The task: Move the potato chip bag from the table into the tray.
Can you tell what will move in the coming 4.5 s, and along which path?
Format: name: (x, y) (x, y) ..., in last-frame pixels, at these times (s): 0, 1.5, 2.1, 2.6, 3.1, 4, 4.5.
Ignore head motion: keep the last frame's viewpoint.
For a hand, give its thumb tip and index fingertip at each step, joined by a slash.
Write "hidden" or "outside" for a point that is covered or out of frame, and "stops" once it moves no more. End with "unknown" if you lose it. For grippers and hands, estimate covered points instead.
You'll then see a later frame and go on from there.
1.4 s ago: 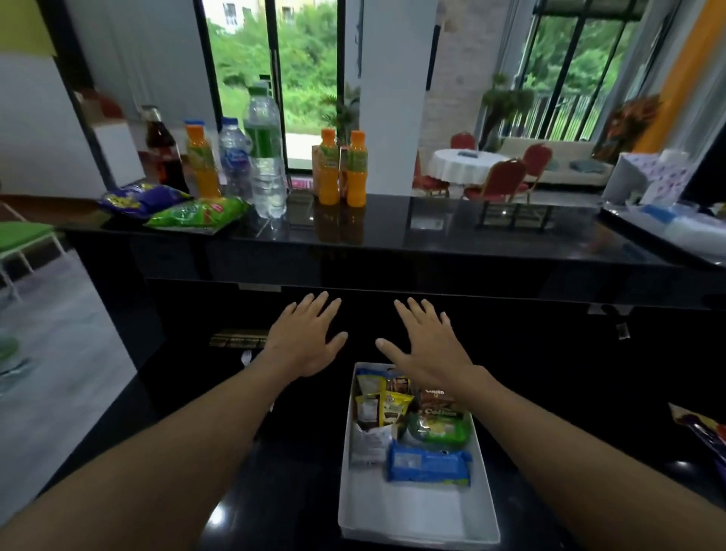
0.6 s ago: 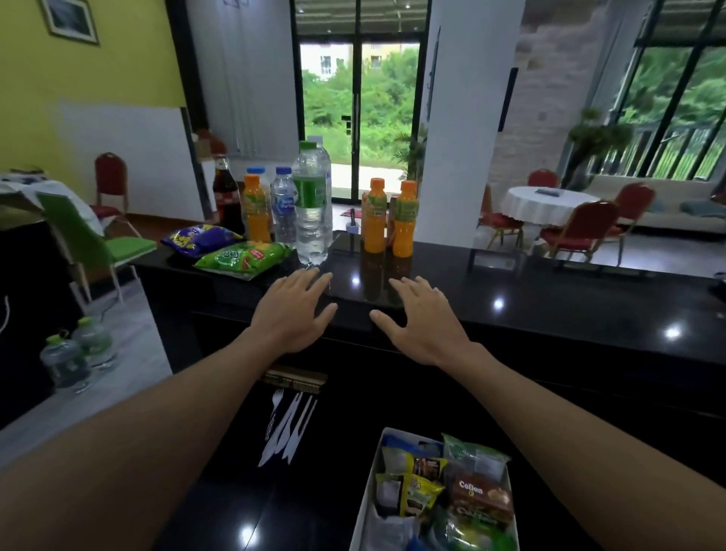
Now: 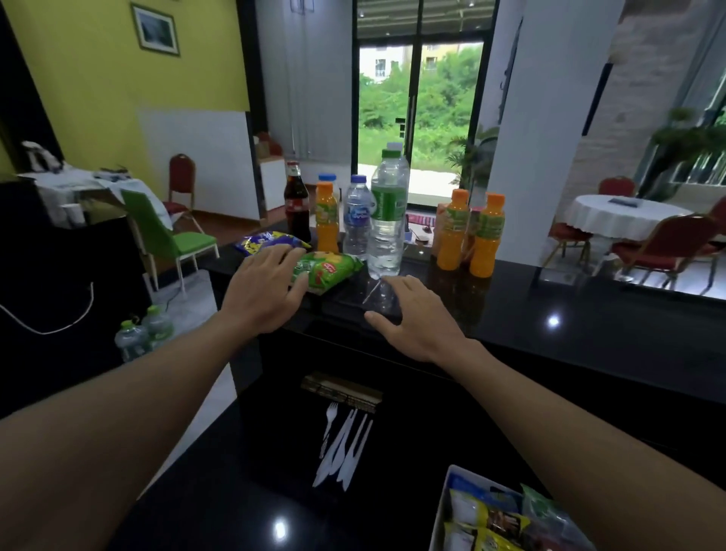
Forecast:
purple snack bag: (270, 242) (276, 253) (269, 265) (282, 290) (386, 413) outside outside
green potato chip bag: (326, 270) (306, 271) (305, 275) (345, 306) (476, 436) outside outside
left hand: (305, 274)/(299, 252) (272, 284)/(278, 242) (267, 286)/(272, 245) (277, 318)/(286, 271) (387, 439)/(395, 380) outside outside
right hand: (367, 312)/(384, 275) (310, 301)/(315, 259) (322, 299)/(321, 260) (361, 340)/(359, 294) (483, 463)/(488, 425) outside outside

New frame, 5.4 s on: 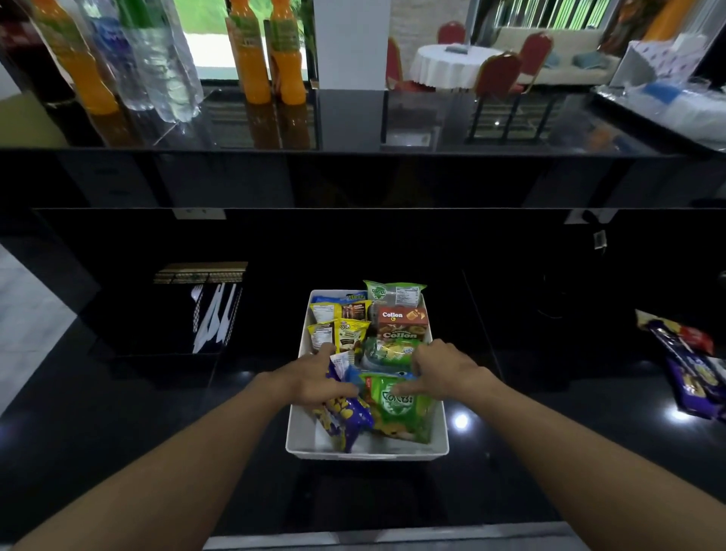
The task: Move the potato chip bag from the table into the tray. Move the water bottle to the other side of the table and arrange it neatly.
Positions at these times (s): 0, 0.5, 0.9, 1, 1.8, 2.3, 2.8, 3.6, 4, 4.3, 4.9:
left hand: (359, 391)/(336, 349) (348, 396)/(333, 369) (348, 388)/(336, 374) (346, 386)/(337, 370) (346, 407)/(340, 389) (345, 405)/(339, 380) (350, 417)/(340, 372) (336, 344)/(327, 305) (304, 259)/(287, 222) (277, 216)/(256, 177) (234, 158)/(215, 120)
right hand: (390, 393)/(427, 381) (406, 378)/(420, 373) (404, 395)/(406, 358) (405, 400)/(405, 355) (372, 406)/(393, 365) (383, 404)/(395, 368) (387, 409)/(400, 369) (375, 342)/(390, 304) (346, 269)/(365, 231) (324, 225)/(342, 185) (286, 165)/(308, 132)

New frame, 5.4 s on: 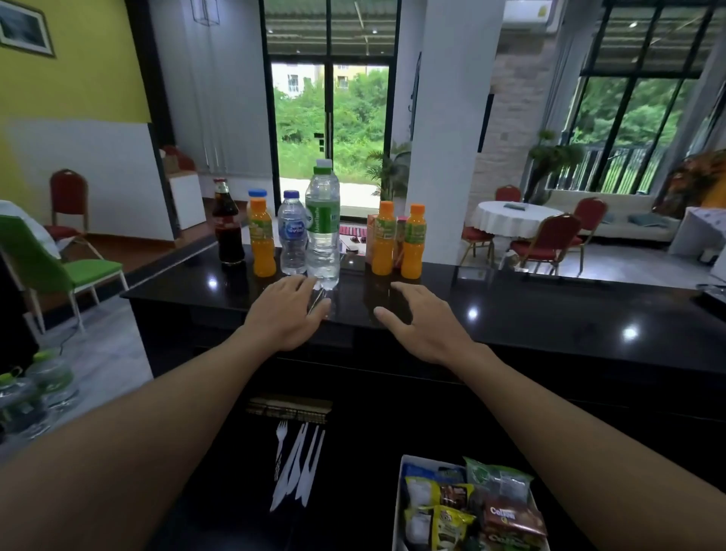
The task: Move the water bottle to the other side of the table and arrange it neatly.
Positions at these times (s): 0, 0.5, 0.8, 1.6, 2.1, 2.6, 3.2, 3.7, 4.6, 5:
tall water bottle with green label and cap: (323, 228) (323, 228) (323, 228) (327, 229) (377, 235) (410, 241) (409, 239) (411, 240) (416, 241) (418, 240)
tall clear water bottle with white cap: (323, 210) (323, 210) (323, 210) (323, 210) (323, 210) (328, 221) (339, 224) (350, 230) stops
left hand: (328, 299)/(313, 276) (291, 299)/(281, 283) (288, 291)/(286, 282) (290, 291)/(289, 281) (298, 284)/(294, 269) (342, 196)/(318, 167) (358, 193)/(338, 170) (361, 210)/(340, 172) (358, 262)/(343, 237) (357, 266)/(345, 238)
right hand: (378, 306)/(393, 280) (354, 299)/(373, 282) (349, 301)/(370, 294) (310, 275)/(329, 256) (357, 282)/(373, 265) (389, 286)/(404, 262) (390, 284)/(404, 264) (392, 286)/(408, 266) (391, 284)/(417, 266) (394, 279)/(418, 261)

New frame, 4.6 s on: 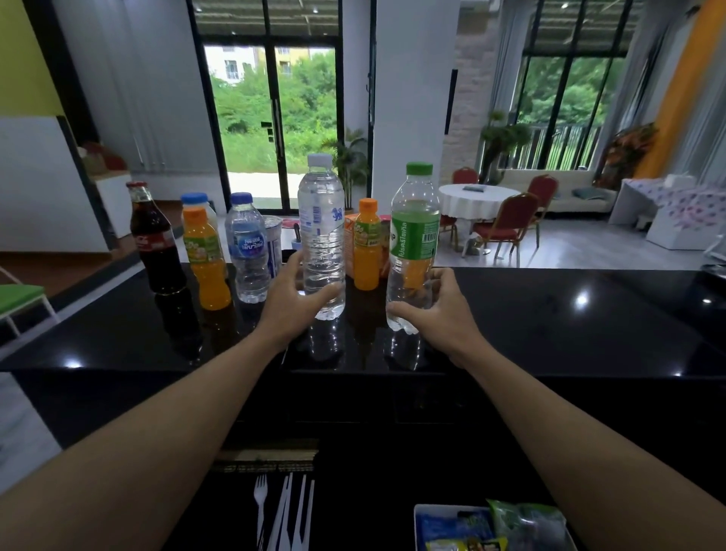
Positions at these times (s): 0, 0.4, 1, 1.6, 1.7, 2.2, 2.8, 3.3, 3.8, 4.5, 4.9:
tall water bottle with green label and cap: (413, 249) (416, 248) (419, 248) (450, 250) (473, 250) (599, 249) (631, 224) (618, 217) stops
tall clear water bottle with white cap: (322, 237) (323, 238) (326, 238) (359, 240) (376, 241) (498, 236) (557, 219) (571, 214) stops
left hand: (342, 284)/(317, 250) (341, 288)/(321, 252) (345, 284)/(325, 260) (377, 291)/(352, 267) (395, 290)/(368, 267) (514, 286)/(479, 261) (569, 264)/(535, 239) (583, 270)/(548, 238) (580, 275)/(556, 256) (578, 275)/(551, 257) (573, 278)/(537, 247)
right hand: (388, 308)/(417, 280) (391, 302)/(417, 274) (393, 297)/(421, 266) (426, 302)/(444, 274) (448, 304)/(465, 275) (570, 302)/(594, 276) (610, 268)/(622, 249) (597, 265)/(609, 238) (588, 270)/(611, 236) (589, 270)/(603, 240) (591, 269)/(603, 246)

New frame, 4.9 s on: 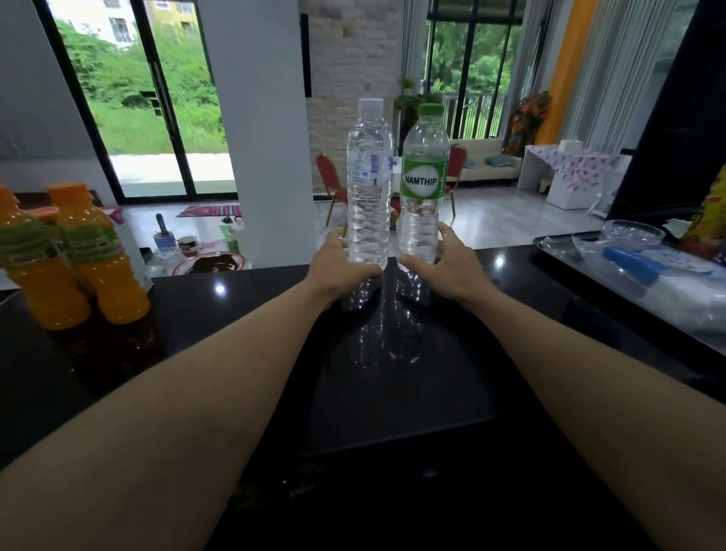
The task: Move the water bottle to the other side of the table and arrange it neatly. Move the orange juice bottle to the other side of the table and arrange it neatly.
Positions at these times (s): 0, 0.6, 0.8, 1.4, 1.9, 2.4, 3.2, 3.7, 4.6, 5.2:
small orange juice bottle: (36, 259) (36, 259) (36, 259) (36, 259) (36, 259) (36, 259) (36, 259) (36, 259) (15, 265) outside
small orange juice bottle: (100, 255) (100, 255) (100, 255) (100, 255) (100, 255) (100, 255) (110, 257) (98, 260) (107, 262) (97, 271)
left hand: (381, 272)/(348, 234) (295, 280)/(281, 247) (233, 300)/(219, 263) (0, 360)/outside outside outside/(2, 334) outside (13, 356)/outside (54, 306)/(50, 295) (32, 316)/(30, 294)
right hand: (399, 259)/(420, 226) (361, 282)/(375, 250) (302, 298)/(324, 251) (99, 351)/(142, 301) (96, 344)/(145, 327) (113, 319)/(153, 314) (99, 295)/(140, 283) (97, 305)/(125, 290) (108, 308)/(132, 286) (92, 317)/(126, 289)

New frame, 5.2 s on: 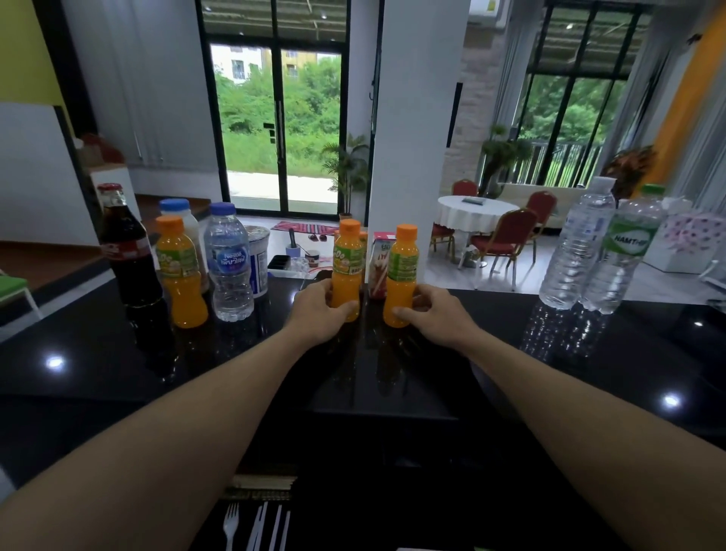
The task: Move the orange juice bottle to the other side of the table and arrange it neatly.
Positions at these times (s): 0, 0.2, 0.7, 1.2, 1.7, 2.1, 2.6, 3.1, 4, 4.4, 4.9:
small orange juice bottle: (346, 270) (332, 273) (326, 281) stops
small water bottle with blue label and cap: (229, 262) (229, 262) (229, 262) (229, 262) (229, 262) (228, 260) (234, 256) (240, 269) (366, 309) (481, 303) (521, 282)
left hand: (355, 300)/(345, 284) (343, 304)/(332, 288) (337, 312)/(319, 299) (338, 316)/(322, 295) (289, 308)/(278, 296) (249, 287)/(211, 260) (249, 264)/(209, 251) (257, 272)/(228, 264) (388, 323)/(360, 294) (510, 317)/(479, 289) (549, 308)/(526, 274)
right hand: (392, 307)/(400, 291) (383, 312)/(391, 292) (379, 320)/(394, 303) (379, 324)/(394, 298) (379, 314)/(418, 288) (322, 383)/(315, 349) (326, 381)/(313, 349) (325, 379)/(313, 349) (481, 369)/(478, 352) (558, 358)/(559, 337) (581, 344)/(579, 323)

